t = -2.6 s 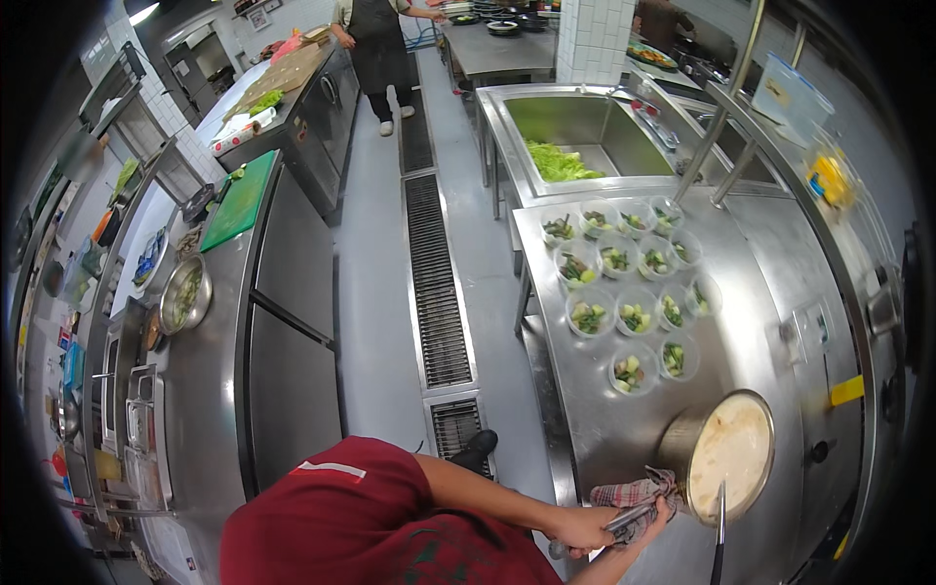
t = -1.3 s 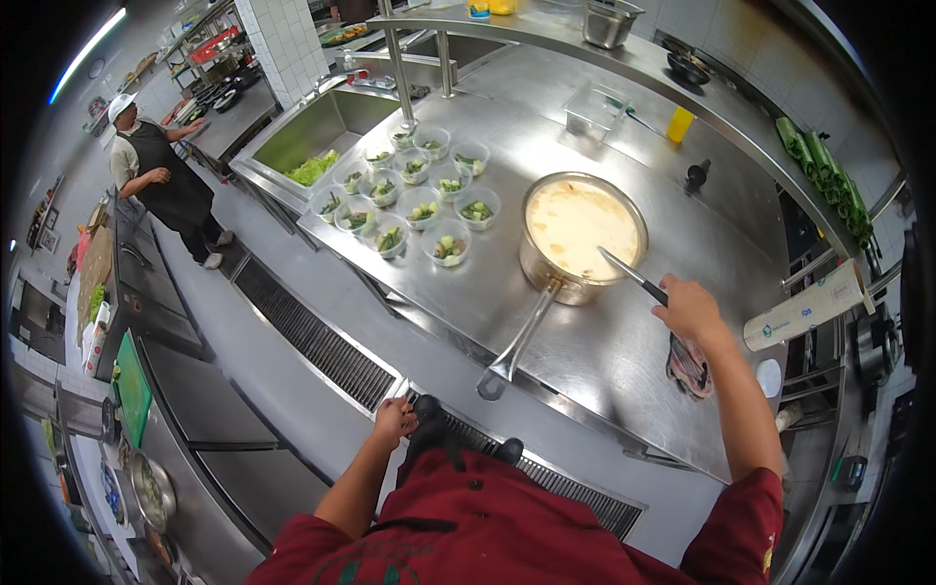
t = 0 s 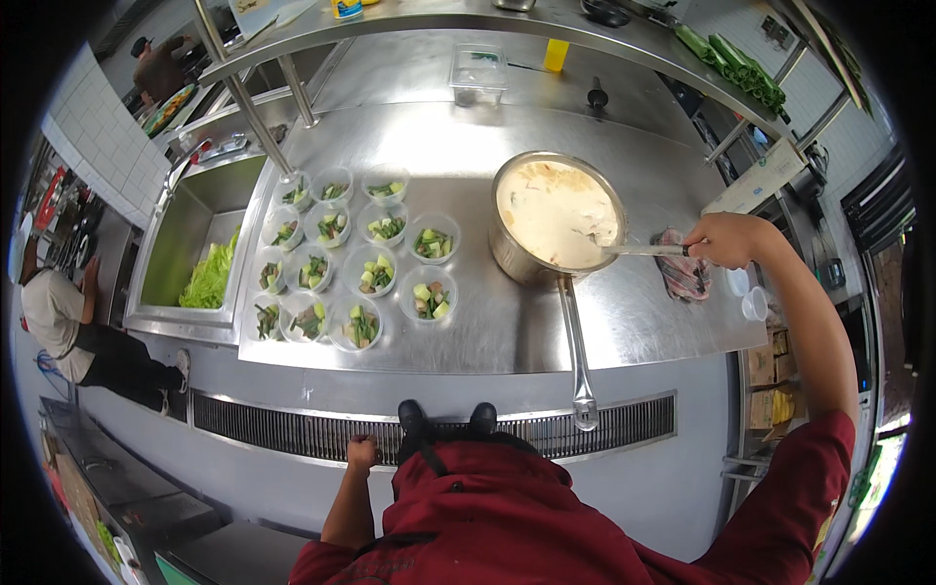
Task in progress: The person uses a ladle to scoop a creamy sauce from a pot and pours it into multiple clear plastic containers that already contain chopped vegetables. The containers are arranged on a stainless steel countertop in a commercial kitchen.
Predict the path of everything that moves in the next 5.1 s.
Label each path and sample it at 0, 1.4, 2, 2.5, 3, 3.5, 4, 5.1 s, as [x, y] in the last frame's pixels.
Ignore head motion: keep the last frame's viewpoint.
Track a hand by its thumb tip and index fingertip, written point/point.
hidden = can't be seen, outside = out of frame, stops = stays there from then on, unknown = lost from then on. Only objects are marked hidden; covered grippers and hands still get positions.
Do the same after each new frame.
steel ladle with black handle: [643, 250] [624, 232] [585, 210] [597, 235] [627, 243] [651, 247] [650, 256] [602, 301]
left hand: [375, 436]/[372, 436] [370, 397]/[372, 406] [375, 397]/[371, 402] [367, 406]/[366, 410] [364, 399]/[361, 399] stops
right hand: [698, 253]/[693, 256] [700, 296]/[702, 278] [667, 262]/[663, 226] [650, 262]/[660, 262] [685, 281]/[683, 293] [701, 296]/[708, 293] [700, 312]/[695, 317] [653, 391]/[650, 389]

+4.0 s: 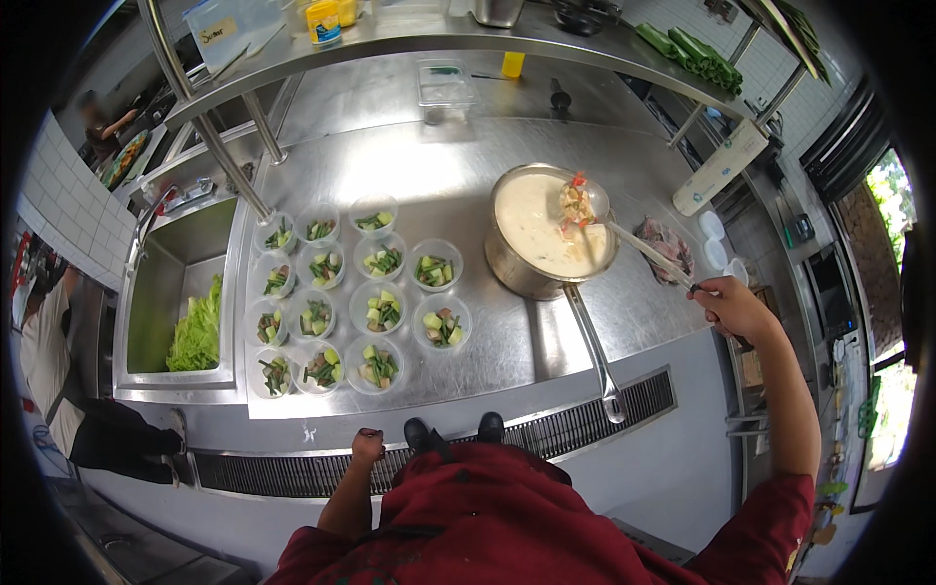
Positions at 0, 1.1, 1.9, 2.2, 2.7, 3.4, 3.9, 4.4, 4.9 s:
steel ladle with black handle: [651, 256] [616, 306] [634, 281] [594, 211] [351, 223] [339, 252] [342, 251] [346, 249] [348, 243]
left hand: [381, 430]/[376, 430] [380, 430]/[374, 431] [382, 431]/[377, 433] [380, 444]/[375, 446] [343, 466]/[344, 471] [320, 450]/[323, 455] [314, 448]/[319, 455] [326, 457]/[325, 454] [318, 452]/[317, 452]
right hand: [698, 297]/[693, 301] [670, 375]/[666, 374] [696, 345]/[686, 346] [687, 268]/[674, 271] [405, 245]/[403, 249] [377, 292]/[385, 273] [378, 296]/[388, 276] [382, 295]/[389, 276] [387, 296]/[390, 289]

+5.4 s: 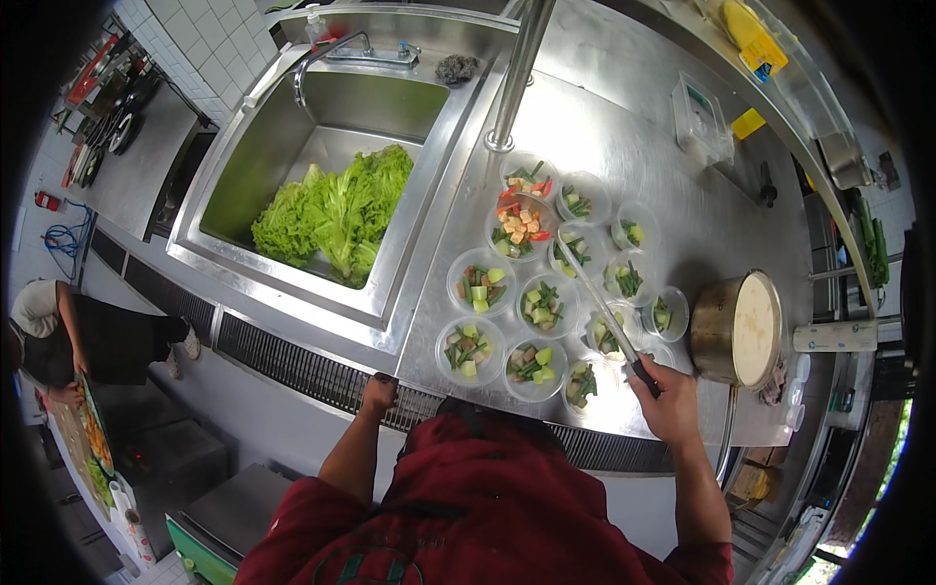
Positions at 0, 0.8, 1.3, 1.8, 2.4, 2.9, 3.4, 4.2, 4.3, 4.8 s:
steel ladle with black handle: [595, 297] [633, 297] [786, 393] [768, 362] [761, 395] [771, 398] [777, 396] [789, 398] [795, 394] [760, 374]
left hand: [399, 396]/[394, 388] [395, 397]/[394, 386] [411, 388]/[410, 379] [439, 386]/[431, 386] [435, 395]/[426, 393] [435, 379]/[430, 384] [439, 378]/[433, 380] [429, 381]/[423, 385] [431, 381]/[425, 384] [440, 383]/[434, 384]
right hand: [634, 382]/[639, 356] [663, 395]/[650, 381] [772, 464]/[781, 451] [775, 426]/[783, 408] [771, 423]/[766, 430] [779, 443]/[771, 446] [778, 447]/[773, 455] [795, 461]/[804, 442] [801, 458]/[810, 440] [763, 438]/[772, 422]

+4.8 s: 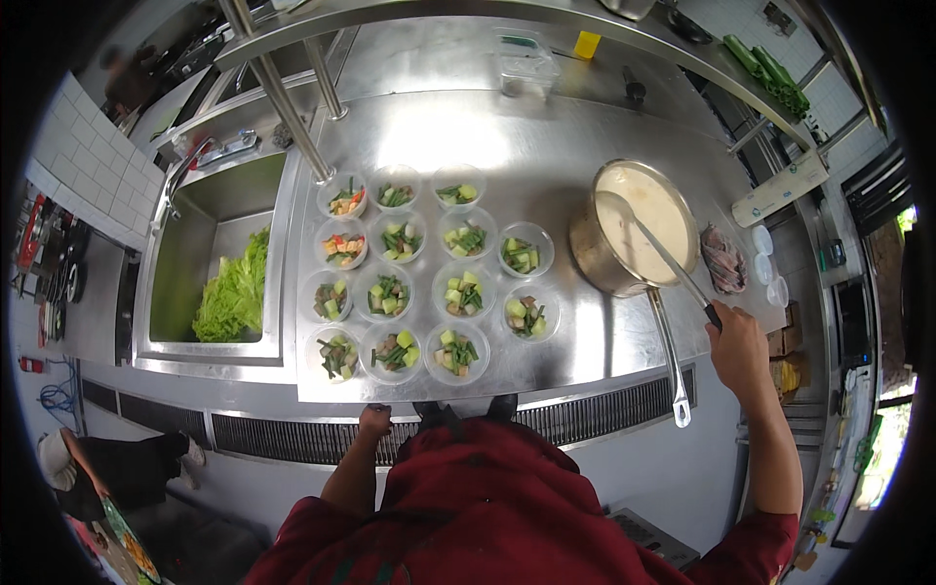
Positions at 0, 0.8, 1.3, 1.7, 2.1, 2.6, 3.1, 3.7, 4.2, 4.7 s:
steel ladle with black handle: [670, 260] [683, 287] [703, 285] [703, 294] [698, 302] [678, 312] [688, 307] [715, 293] [614, 262] [420, 319]
left hand: [390, 406]/[387, 408] [389, 406]/[386, 411] [384, 400]/[381, 398] [381, 397]/[380, 397] [383, 397]/[381, 398] [384, 401]/[381, 402] [382, 400]/[380, 399] [384, 410]/[380, 400] [390, 408]/[387, 404] [377, 430]/[373, 433]
right hand: [712, 328]/[717, 305] [720, 324]/[716, 334] [738, 338]/[732, 347] [731, 354]/[733, 366] [727, 367]/[727, 375] [706, 392]/[711, 390] [710, 380]/[703, 383] [733, 356]/[728, 366] [691, 351]/[681, 349] [493, 369]/[497, 362]

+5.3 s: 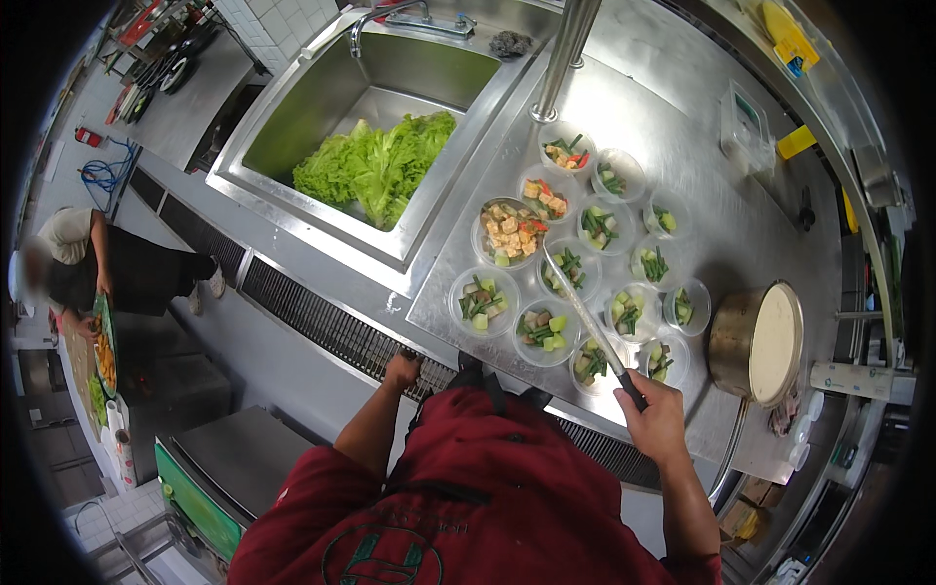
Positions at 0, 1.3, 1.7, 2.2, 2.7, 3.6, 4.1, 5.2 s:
steel ladle with black handle: [579, 307] [582, 346] [579, 351] [614, 333] [643, 338] [601, 288] [599, 294] [645, 301]
left hand: [423, 362]/[415, 353] [412, 361]/[410, 356] [409, 356]/[402, 353] [383, 339]/[377, 342] [400, 227]/[394, 223] [515, 257]/[478, 220] [509, 252]/[484, 226] [494, 246]/[491, 232]
right hand: [618, 392]/[625, 374] [634, 432]/[639, 412] [635, 434]/[641, 411] [647, 435]/[645, 421] [666, 433]/[679, 410] [665, 383]/[673, 347] [657, 389]/[664, 357] [681, 398]/[680, 398]

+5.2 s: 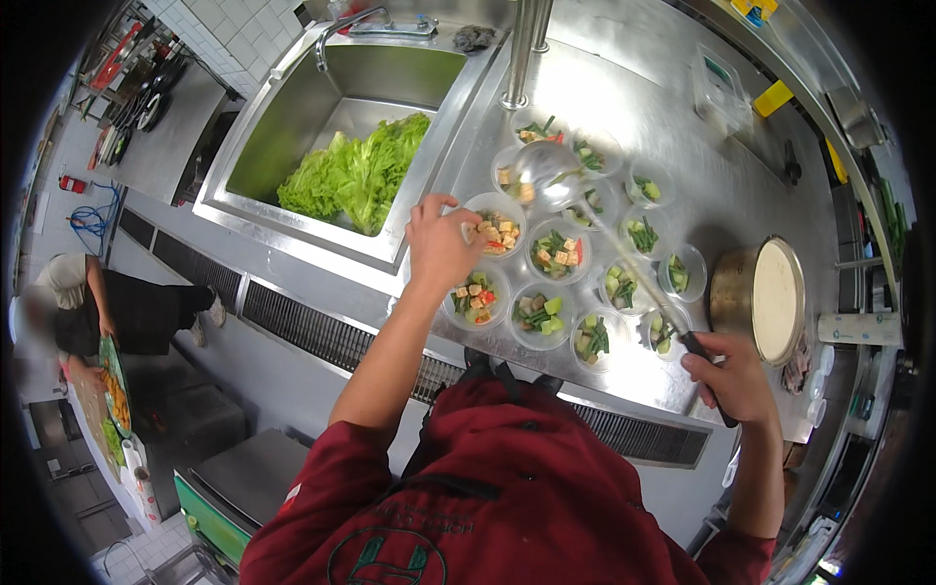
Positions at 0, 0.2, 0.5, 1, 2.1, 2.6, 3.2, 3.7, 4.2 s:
steel ladle with black handle: [636, 271] [666, 263] [666, 276] [672, 290] [674, 294] [671, 292] [668, 284] [703, 304] [795, 378]
left hand: [480, 236]/[475, 223] [487, 242]/[485, 228] [534, 215]/[527, 201] [500, 241]/[502, 222] [570, 204]/[568, 186] [474, 206]/[470, 197] [478, 197]/[477, 192] [386, 85]/[359, 81] [558, 119]/[551, 103]
right hand: [686, 363]/[685, 364] [702, 361]/[708, 343] [690, 367]/[701, 342] [683, 389]/[691, 373] [680, 382]/[680, 371] [675, 389]/[675, 372] [673, 392]/[672, 376] [699, 406]/[693, 392] [783, 446]/[792, 438]

